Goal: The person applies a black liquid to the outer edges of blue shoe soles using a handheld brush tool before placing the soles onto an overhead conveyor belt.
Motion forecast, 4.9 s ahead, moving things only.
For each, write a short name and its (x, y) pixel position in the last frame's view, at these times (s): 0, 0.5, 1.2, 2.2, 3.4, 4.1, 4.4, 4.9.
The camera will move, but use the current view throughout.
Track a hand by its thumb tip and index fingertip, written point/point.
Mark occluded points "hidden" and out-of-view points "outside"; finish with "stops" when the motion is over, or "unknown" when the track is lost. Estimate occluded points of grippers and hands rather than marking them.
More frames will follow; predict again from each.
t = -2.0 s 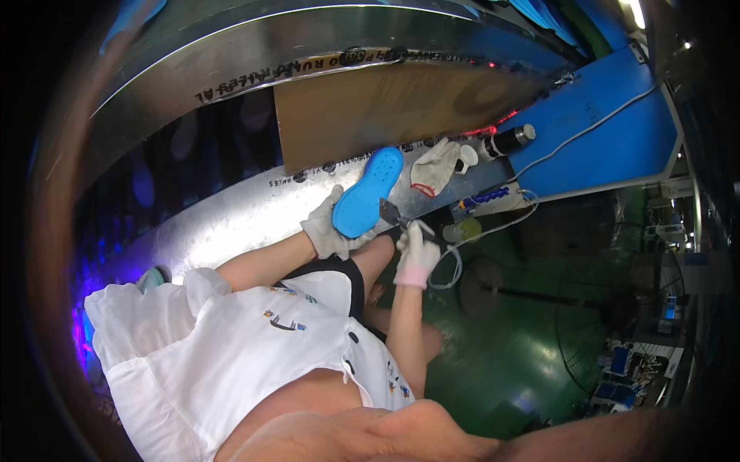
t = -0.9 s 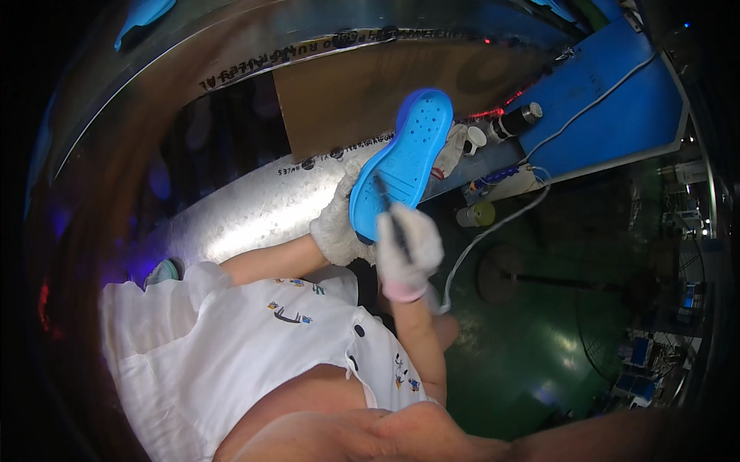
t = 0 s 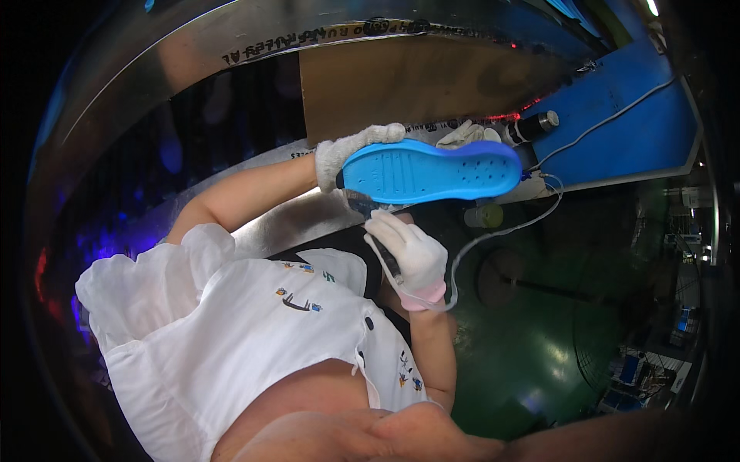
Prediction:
black brush tool with hose: (384, 240) (400, 237) (445, 234) (447, 224) (467, 217) (442, 211) (444, 188) (410, 206)
blue shoe sole: (430, 171) (428, 183) (430, 167) outside stops
blue shoe sole: hidden hidden hidden outside (338, 70) (382, 165) (401, 180) (412, 163)
left hand: (399, 128)/(415, 149) (392, 169)/(419, 141) (396, 135)/(422, 124) outside (316, 205)/(318, 197) (354, 152)/(393, 185) (369, 164)/(408, 191) (365, 159)/(409, 175)
right hand: (377, 240)/(373, 224) (394, 239)/(396, 224) (431, 228)/(438, 214) (432, 230)/(450, 216) (461, 216)/(468, 210) (453, 214)/(448, 212) (429, 183)/(435, 184) (408, 197)/(419, 191)

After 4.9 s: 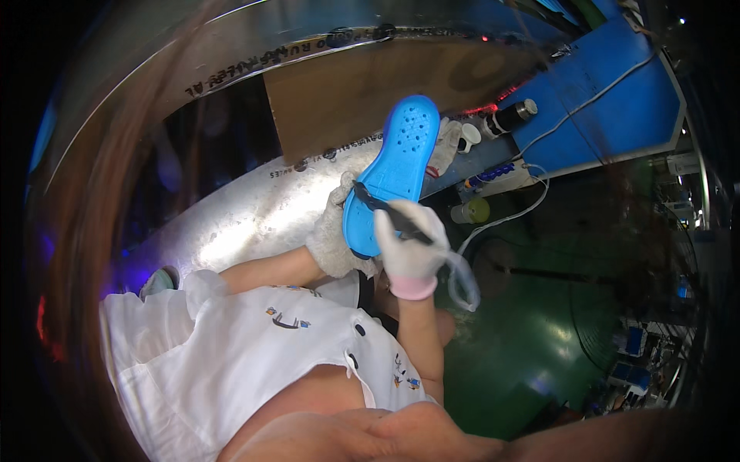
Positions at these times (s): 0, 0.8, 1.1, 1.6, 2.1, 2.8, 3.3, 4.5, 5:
black brush tool with hose: (395, 217) (383, 240) (368, 250) (395, 249) (433, 247) (456, 219) (466, 238) (450, 218) (450, 206)
blue shoe sole: (393, 173) (396, 156) (415, 188) (416, 190) (418, 180) (421, 164) hidden hidden hidden
blue shoe sole: hidden hidden hidden hidden hidden hidden hidden (80, 71) (345, 193)
left hand: (346, 173)/(392, 184) (340, 139)/(398, 158) (376, 144)/(398, 175) (363, 198)/(397, 149) (375, 129)/(399, 141) (371, 126)/(413, 158) unknown
right hand: (392, 208)/(403, 201) (377, 234)/(383, 226) (370, 253)/(367, 242) (393, 250)/(391, 237) (415, 247)/(416, 234) (435, 217)/(444, 206) (459, 245)/(477, 230) (446, 220)/(451, 208) (458, 209)/(457, 204)

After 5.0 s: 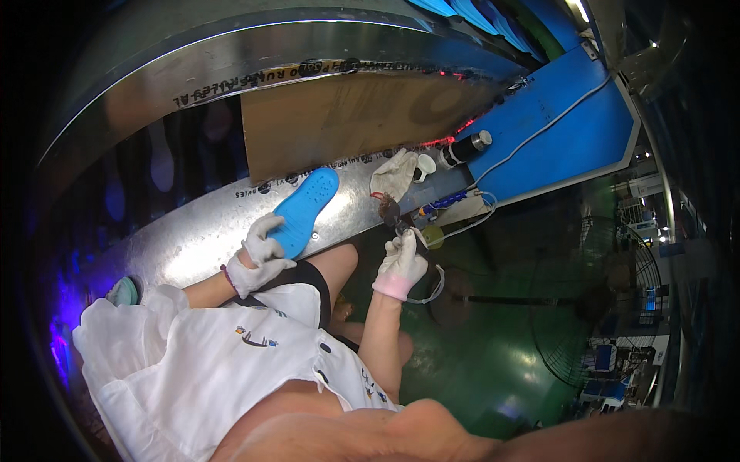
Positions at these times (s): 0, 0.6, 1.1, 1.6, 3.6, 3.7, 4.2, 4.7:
black brush tool with hose: (401, 229) (377, 229) (368, 216) (377, 234) (376, 251) (360, 261) (391, 269) (374, 243)
blue shoe sole: (302, 213) (319, 206) (345, 198) (348, 195) (347, 199) (344, 195) (327, 159) outside
left hand: (288, 258)/(279, 249) (303, 182)/(343, 202) (297, 186)/(343, 188) (290, 181)/(347, 188) (331, 192)/(375, 149) (345, 162)/(371, 154) (288, 119)/(340, 112) (347, 103)/(347, 113)
right hand: (408, 231)/(408, 227) (380, 224)/(379, 222) (347, 215)/(356, 207) (352, 229)/(361, 222) (367, 255)/(371, 241) (365, 261)/(365, 246) (368, 258)/(380, 244) (364, 251)/(376, 236)

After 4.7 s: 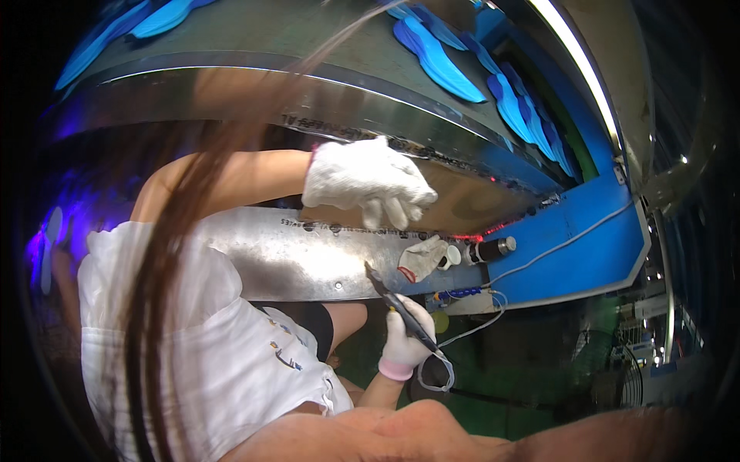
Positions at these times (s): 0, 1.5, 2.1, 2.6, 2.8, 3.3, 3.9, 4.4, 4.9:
black brush tool with hose: (400, 308) (399, 300) (358, 284) (416, 284) (373, 295) (346, 310) (339, 319) (349, 321) (366, 303)
blue shoe sole: (165, 16) (337, 259) (360, 258) (387, 264) (382, 259) (385, 248) (382, 286) (382, 279) (381, 268)
left hand: (429, 189)/(422, 195) (310, 256)/(316, 253) (337, 238)/(366, 257) (344, 239)/(381, 259) (341, 233)/(379, 247) (349, 212)/(390, 244) (377, 251)/(393, 259) (368, 261)/(396, 245) (395, 219)/(393, 249)
right hand: (389, 312)/(404, 303) (406, 304)/(404, 300) (358, 275)/(366, 273) (391, 279)/(403, 274) (366, 287)/(377, 280) (347, 298)/(358, 294) (340, 315)/(345, 302) (348, 318)/(352, 305) (358, 305)/(366, 294)

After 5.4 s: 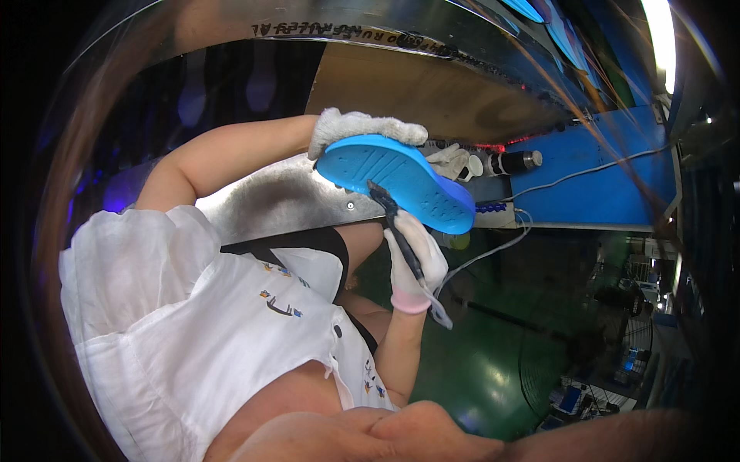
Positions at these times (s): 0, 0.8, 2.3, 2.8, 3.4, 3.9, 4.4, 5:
black brush tool with hose: (400, 237) (441, 265) (394, 202) (387, 191) (426, 227) (444, 237) (420, 228) (415, 217)
blue shoe sole: (395, 182) (419, 57) outside stops
blue shoe sole: hidden hidden hidden hidden hidden (358, 178) (365, 174) (409, 186)
left hand: (369, 184)/(409, 147) outside/(433, 26) unknown
right hand: (383, 237)/(388, 224) (412, 255)/(434, 246) (380, 199)/(392, 190) (372, 189)/(385, 180) (416, 218)/(425, 214) (447, 235)/(444, 232) (425, 230)/(422, 227) (408, 212)/(420, 208)

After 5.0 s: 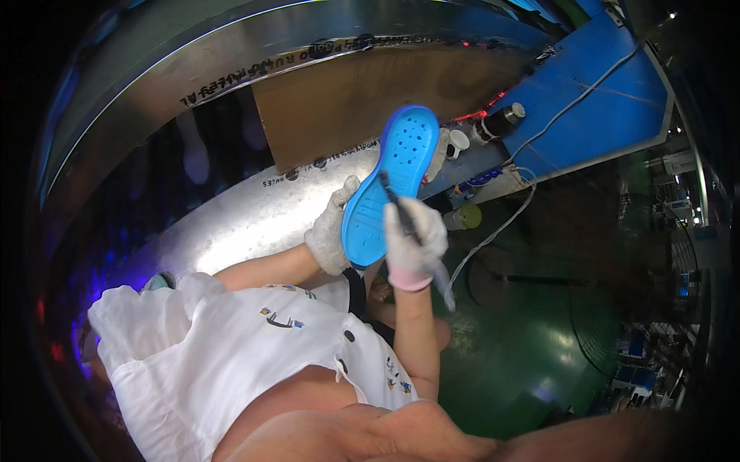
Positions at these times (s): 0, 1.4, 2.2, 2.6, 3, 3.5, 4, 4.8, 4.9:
black brush tool with hose: (402, 214) (381, 245) (410, 255) (443, 245) (435, 261) (419, 230) (410, 228) (452, 231) (451, 228)
blue shoe sole: (391, 185) (403, 203) (399, 183) (387, 167) (365, 152) hidden hidden hidden hidden
blue shoe sole: hidden hidden hidden hidden hidden hidden outside (353, 190) (344, 195)
left hand: (345, 177)/(387, 188) (367, 195)/(403, 169) (345, 208)/(407, 144) (339, 199)/(393, 123) (328, 101)/(368, 120) outside outside (334, 245)/(337, 237) (328, 242)/(328, 232)
right hand: (395, 211)/(403, 203) (372, 246)/(376, 232) (399, 252)/(404, 238) (418, 248)/(425, 235) (415, 256)/(432, 244) (413, 236)/(421, 219) (398, 227)/(409, 214) (443, 226)/(446, 221) (443, 225)/(445, 219)

